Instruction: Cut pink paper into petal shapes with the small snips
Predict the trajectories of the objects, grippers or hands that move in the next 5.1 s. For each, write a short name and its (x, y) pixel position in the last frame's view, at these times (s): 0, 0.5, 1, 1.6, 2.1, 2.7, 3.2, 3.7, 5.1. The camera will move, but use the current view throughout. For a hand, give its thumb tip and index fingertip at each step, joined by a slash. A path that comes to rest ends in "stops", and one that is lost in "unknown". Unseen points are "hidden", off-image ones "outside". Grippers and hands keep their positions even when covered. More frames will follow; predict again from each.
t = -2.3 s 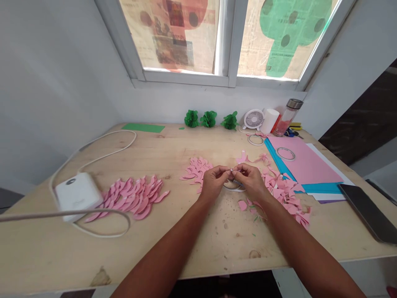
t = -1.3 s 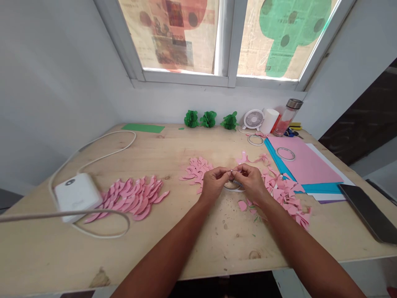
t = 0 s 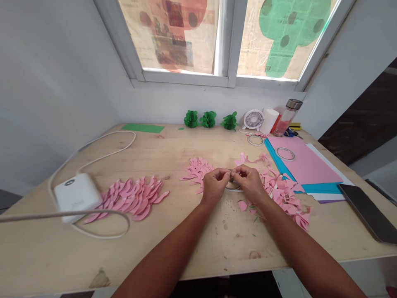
right hand: (231, 174)/(232, 175) (232, 172)/(230, 176) (232, 172)/(230, 176) (234, 171)/(230, 176) (235, 171)/(231, 176) (234, 173)/(231, 177) (237, 170)/(233, 173) (242, 167)/(242, 158) (236, 169)/(232, 172)

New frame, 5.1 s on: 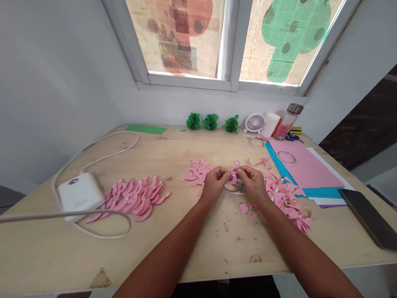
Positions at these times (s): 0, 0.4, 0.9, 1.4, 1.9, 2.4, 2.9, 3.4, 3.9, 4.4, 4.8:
pink paper cutout: (234, 173) (237, 171) (232, 171) (231, 173) (232, 175) (228, 179) (222, 176) stops
small metal snips: (238, 184) (238, 184) (238, 184) (238, 184) (238, 184) (238, 184) (238, 184) (231, 181) stops
left hand: (232, 174)/(231, 177) (238, 182)/(235, 169) (232, 177)/(234, 172) (234, 175)/(232, 173) (232, 173)/(232, 173) (231, 171)/(230, 174) (226, 169)/(223, 169) stops
right hand: (237, 171)/(233, 174) (236, 171)/(235, 175) (234, 173)/(233, 177) (236, 173)/(233, 176) (236, 173)/(234, 177) (234, 174)/(233, 179) (238, 172)/(235, 176) (234, 177)/(231, 175) stops

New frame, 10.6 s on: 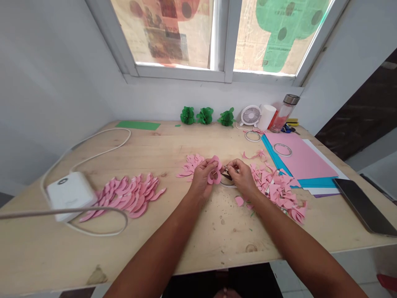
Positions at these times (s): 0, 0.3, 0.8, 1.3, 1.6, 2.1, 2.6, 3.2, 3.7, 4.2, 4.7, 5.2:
pink paper cutout: (215, 171) (216, 172) (221, 175) (222, 176) (223, 176) (222, 178) (222, 180) stops
small metal snips: (227, 175) (228, 183) stops
left hand: (219, 163)/(216, 164) (221, 164)/(218, 165) (227, 168)/(224, 170) (230, 170)/(226, 172) (230, 170)/(226, 171) (229, 169)/(226, 173) (227, 169)/(225, 171) (228, 170)/(226, 173) stops

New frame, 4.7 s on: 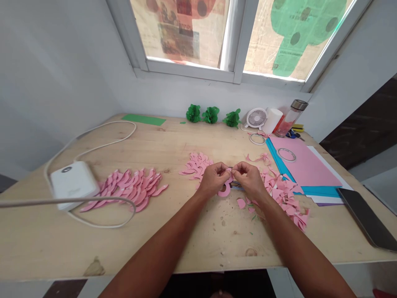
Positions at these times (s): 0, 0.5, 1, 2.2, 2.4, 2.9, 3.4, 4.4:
pink paper cutout: (226, 183) (227, 183) (227, 181) (228, 179) (226, 176) (229, 172) (221, 164) (220, 165)
small metal snips: (236, 185) (236, 185) (236, 185) (236, 185) (236, 185) (236, 185) (236, 185) (228, 183)
left hand: (231, 173)/(228, 176) (231, 173)/(229, 176) (231, 172)/(229, 175) (231, 171)/(230, 173) (228, 168)/(227, 169) (232, 169)/(230, 171) (222, 163)/(221, 166) (222, 164)/(220, 168)
right hand: (233, 173)/(234, 174) (234, 170)/(234, 172) (235, 169)/(234, 170) (233, 169)/(234, 171) (231, 172)/(231, 175) (234, 168)/(234, 172) (234, 171)/(230, 172) (226, 181)/(227, 181)

